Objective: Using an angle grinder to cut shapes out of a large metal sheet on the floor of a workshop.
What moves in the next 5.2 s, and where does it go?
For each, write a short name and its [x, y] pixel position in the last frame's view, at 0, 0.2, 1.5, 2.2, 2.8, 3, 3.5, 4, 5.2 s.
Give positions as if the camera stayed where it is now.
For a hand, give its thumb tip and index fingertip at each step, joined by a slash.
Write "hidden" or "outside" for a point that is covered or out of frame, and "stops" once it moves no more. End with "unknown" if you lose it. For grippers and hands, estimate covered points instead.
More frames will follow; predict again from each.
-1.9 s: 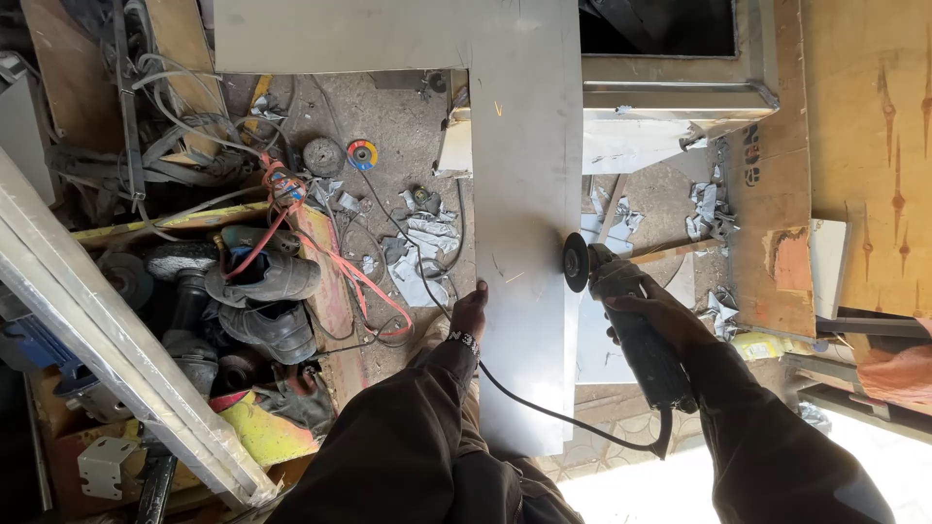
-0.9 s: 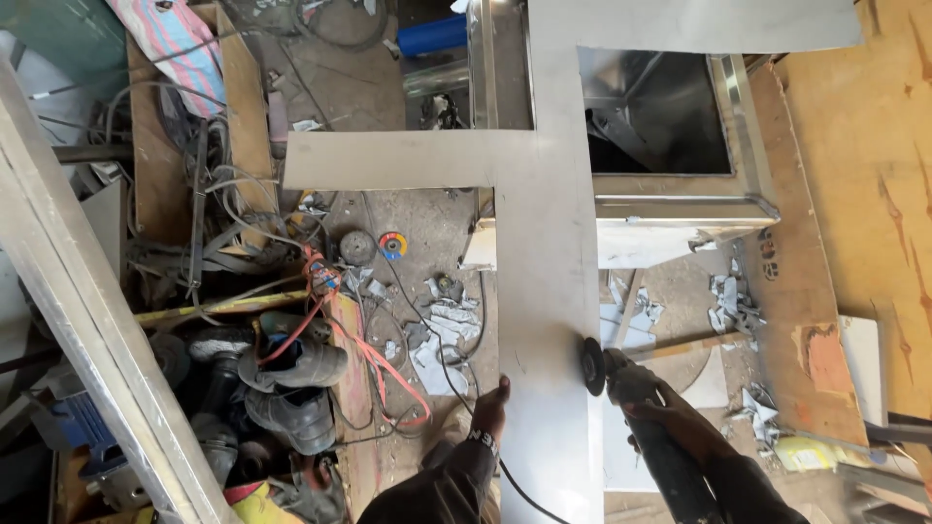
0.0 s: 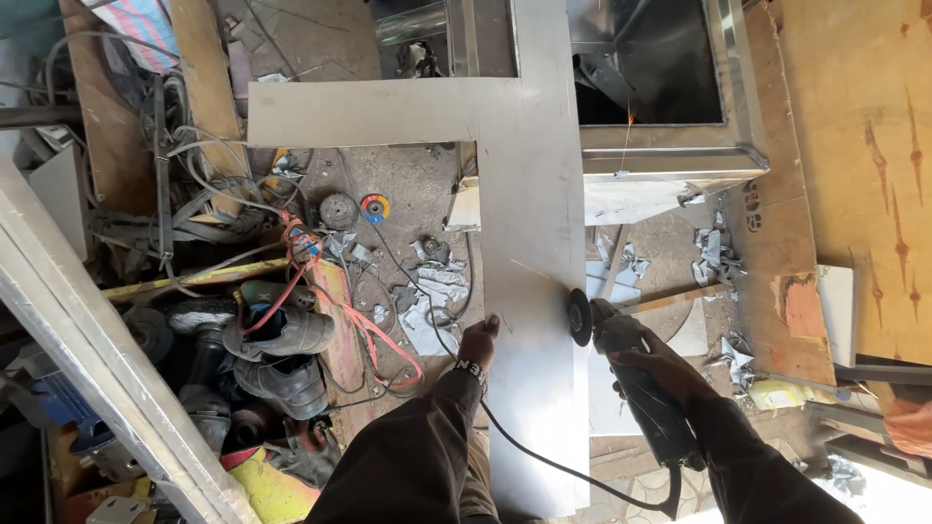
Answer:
corded angle grinder: [638, 376] [638, 374] [627, 360] [630, 367] [629, 364] [628, 365] [625, 363] [623, 346] [644, 373]
large cut metal sheet: [529, 127] [526, 129] [525, 125] [526, 132] [526, 134] [525, 136] [525, 136] [525, 135] [528, 162]
right hand: [609, 360]/[622, 334] [609, 355]/[623, 329] [598, 339]/[610, 317] [602, 353]/[617, 326] [600, 346]/[612, 324] [596, 343]/[607, 324] [593, 343]/[608, 321] [592, 328]/[603, 310] [615, 356]/[626, 330]

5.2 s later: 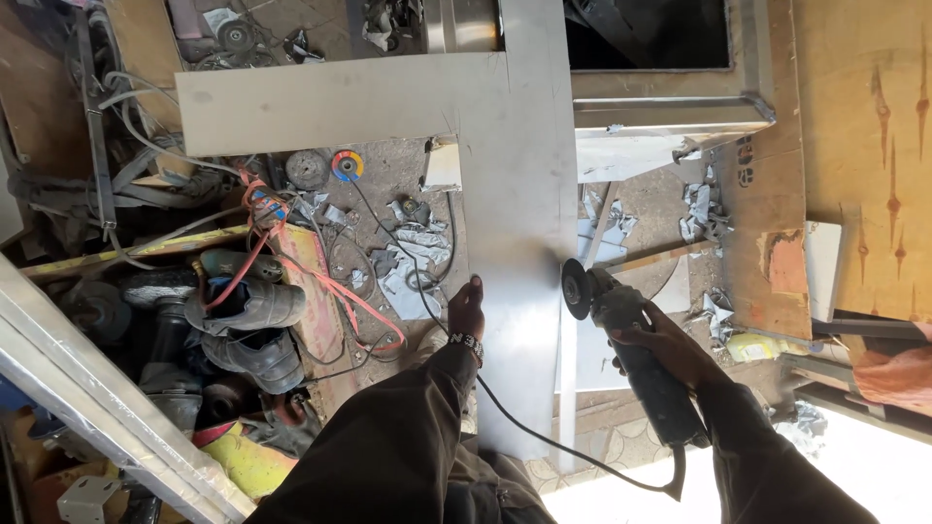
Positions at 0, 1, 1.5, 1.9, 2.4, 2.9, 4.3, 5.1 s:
corded angle grinder: [638, 352] [625, 350] [624, 342] [624, 340] [619, 338] [623, 325] [619, 331] [612, 324]
left hand: [477, 280]/[480, 286] [474, 282]/[480, 288] [475, 283]/[479, 288] [477, 283]/[481, 287] [475, 281]/[480, 286] [476, 282]/[481, 288] [475, 255]/[477, 265] [477, 261]/[479, 272]
right hand: [608, 336]/[619, 306] [596, 333]/[611, 302] [598, 325]/[608, 306] [596, 324]/[608, 299] [595, 322]/[604, 301] [591, 308]/[605, 285] [586, 315]/[605, 287] [576, 309]/[595, 283]

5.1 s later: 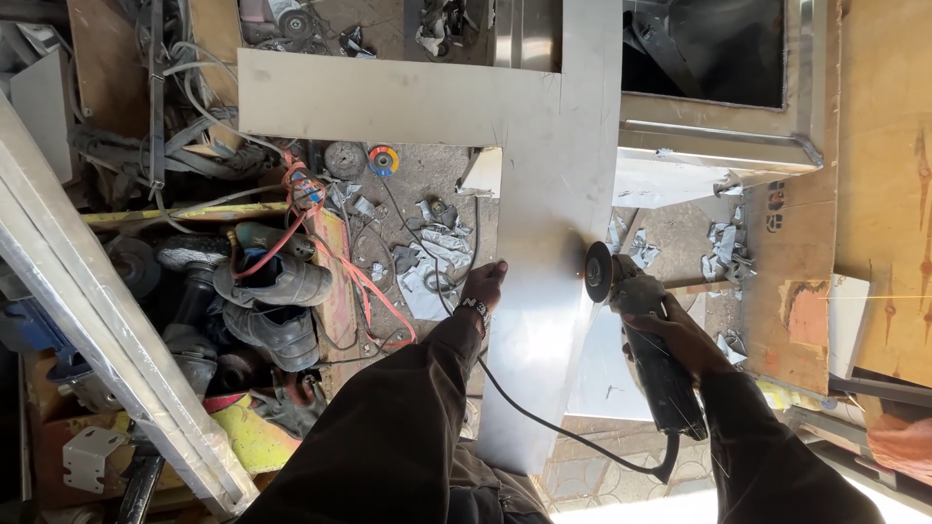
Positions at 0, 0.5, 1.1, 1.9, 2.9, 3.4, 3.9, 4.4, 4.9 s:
corded angle grinder: [648, 341] [651, 342] [655, 325] [658, 308] [659, 298] [660, 284] [646, 351] [658, 320] [652, 301]
right hand: [615, 320]/[633, 299] [607, 322]/[632, 296] [619, 308]/[631, 284] [607, 296]/[629, 277] [619, 282]/[635, 269] [613, 266]/[633, 260] [599, 335]/[626, 309] [621, 313]/[628, 295] [606, 307]/[627, 284]

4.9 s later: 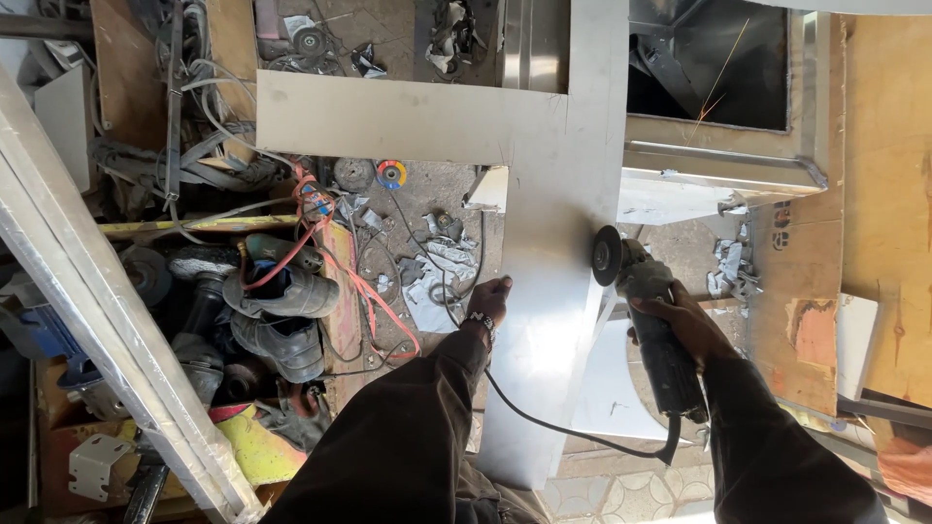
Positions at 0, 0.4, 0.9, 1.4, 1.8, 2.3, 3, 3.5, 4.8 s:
corded angle grinder: [655, 322] [650, 328] [664, 340] [649, 340] [647, 343] [649, 335] [651, 313] [652, 301] [657, 279]
large cut metal sheet: [566, 151] [568, 156] [562, 166] [561, 181] stops
left hand: [509, 283]/[510, 292] [511, 283]/[514, 292] [517, 259]/[511, 261] [515, 275]/[510, 276] stops
right hand: [609, 327]/[630, 303] [603, 316]/[624, 294] [627, 324]/[650, 292] [617, 323]/[635, 294] [614, 323]/[631, 303] [607, 324]/[628, 294] [604, 297]/[627, 277] [598, 287]/[623, 272] [621, 263]/[634, 252]

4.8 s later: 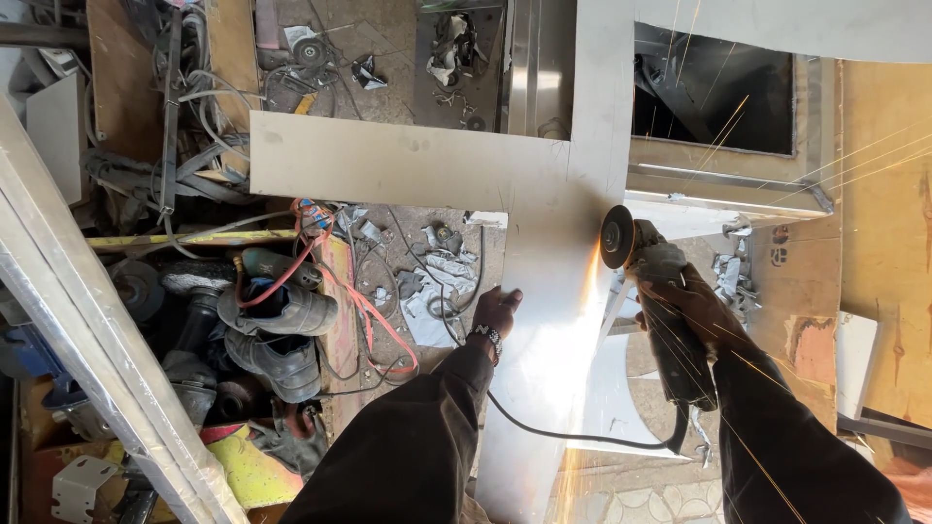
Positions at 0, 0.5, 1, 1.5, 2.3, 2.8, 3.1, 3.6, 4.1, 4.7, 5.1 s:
corded angle grinder: [667, 306] [668, 290] [667, 339] [650, 376] [662, 346] [663, 327] [660, 329] [661, 340] [662, 328] [663, 313] [667, 304]
large cut metal sheet: [568, 198] [566, 196] [564, 197] [564, 196] [566, 199] [563, 205] [562, 214] [564, 227] stops
left hand: [520, 293]/[513, 295] [518, 291]/[515, 296] [521, 292]/[514, 297] [518, 290]/[512, 295] [523, 294]/[517, 298] [519, 300]/[511, 305] [517, 309]/[510, 315] [521, 318]/[503, 317] [518, 318]/[511, 322] stops
right hand: [630, 289]/[642, 276] [627, 272]/[639, 261] [623, 321]/[634, 305] [604, 361]/[631, 333] [614, 333]/[637, 311] [620, 311]/[640, 292] [629, 311]/[649, 292] [606, 317]/[627, 298] [631, 309]/[651, 298] [619, 293]/[638, 284] [623, 285]/[640, 274]

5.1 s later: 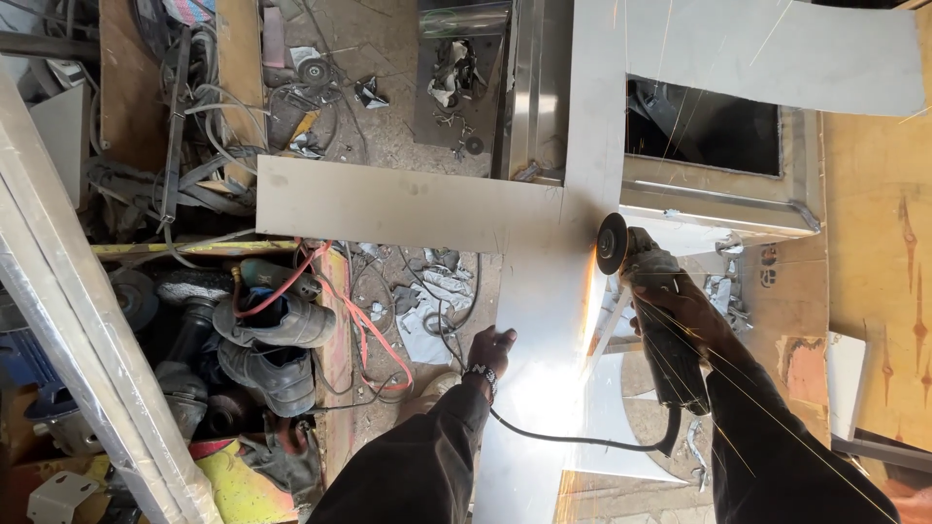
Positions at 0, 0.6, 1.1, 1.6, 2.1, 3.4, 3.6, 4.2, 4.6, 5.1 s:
corded angle grinder: [661, 311] [649, 341] [684, 393] [654, 381] [647, 390] [648, 376] [650, 368] [650, 346] [650, 338] [648, 379]
large cut metal sheet: [559, 237] [555, 241] [546, 313] [539, 316] [539, 313] stops
left hand: [513, 331]/[510, 339] [509, 327]/[506, 335] [513, 386]/[510, 403] [507, 393]/[506, 407] [509, 392]/[507, 410] [512, 393]/[508, 402] stops
right hand: [618, 292]/[634, 283] [609, 324]/[628, 306] [660, 376]/[661, 341] [632, 365]/[637, 329] [625, 375]/[634, 339] [611, 361]/[636, 324] [600, 356]/[631, 315] [619, 325]/[635, 309] [611, 322]/[631, 296] [615, 366]/[638, 329]

